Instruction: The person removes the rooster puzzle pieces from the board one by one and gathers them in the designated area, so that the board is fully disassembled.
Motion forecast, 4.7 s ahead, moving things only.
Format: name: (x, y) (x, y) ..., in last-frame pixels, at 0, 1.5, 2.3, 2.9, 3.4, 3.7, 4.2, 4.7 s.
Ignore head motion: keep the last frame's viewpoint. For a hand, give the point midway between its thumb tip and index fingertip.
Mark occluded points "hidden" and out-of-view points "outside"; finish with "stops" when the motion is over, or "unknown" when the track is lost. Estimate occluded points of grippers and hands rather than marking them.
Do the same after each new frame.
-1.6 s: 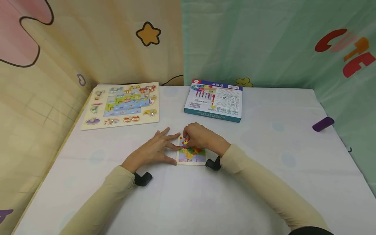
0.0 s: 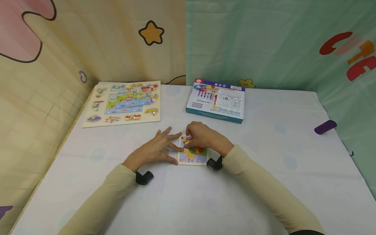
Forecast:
rooster head puzzle piece with sun: (186, 140) (190, 139) (222, 142) (222, 142) hidden hidden hidden hidden
right hand: (185, 142) (190, 138) (223, 139) (223, 140) (203, 139) (190, 142) stops

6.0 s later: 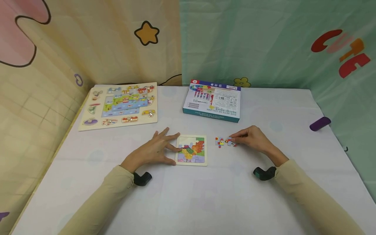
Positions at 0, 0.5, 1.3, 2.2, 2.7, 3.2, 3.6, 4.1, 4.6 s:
green and orange tail puzzle piece: (200, 142) (200, 142) (200, 142) (199, 140) (200, 139) (201, 141) (220, 140) (244, 143) (243, 143)
right hand: (231, 140) (231, 140) (204, 141) (195, 140) (196, 140) (199, 138) (219, 135) (242, 139) (241, 140)

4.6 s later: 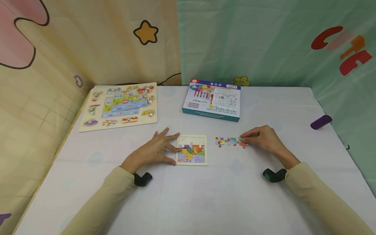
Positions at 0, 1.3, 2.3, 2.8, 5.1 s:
rooster chest edge puzzle piece: (184, 149) (184, 149) (183, 149) (183, 150) (220, 151)
left hand: (176, 159) (176, 160) (180, 150) unknown
right hand: (242, 140) (212, 140) (184, 150) (184, 150) (222, 152)

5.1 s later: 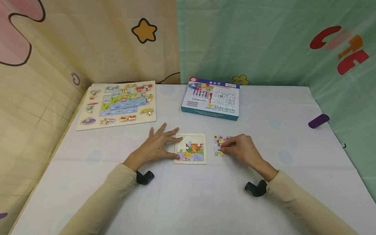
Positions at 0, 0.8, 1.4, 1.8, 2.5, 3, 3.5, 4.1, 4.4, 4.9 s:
rooster body puzzle piece with green wing: (190, 148) (190, 148) (190, 148) (190, 148) (190, 148) (190, 147) (195, 147) (226, 150) (231, 152) (231, 153)
right hand: (221, 151) (221, 150) (196, 148) (191, 149) (192, 149) (191, 146) (197, 145) (228, 148) (234, 149) (235, 149)

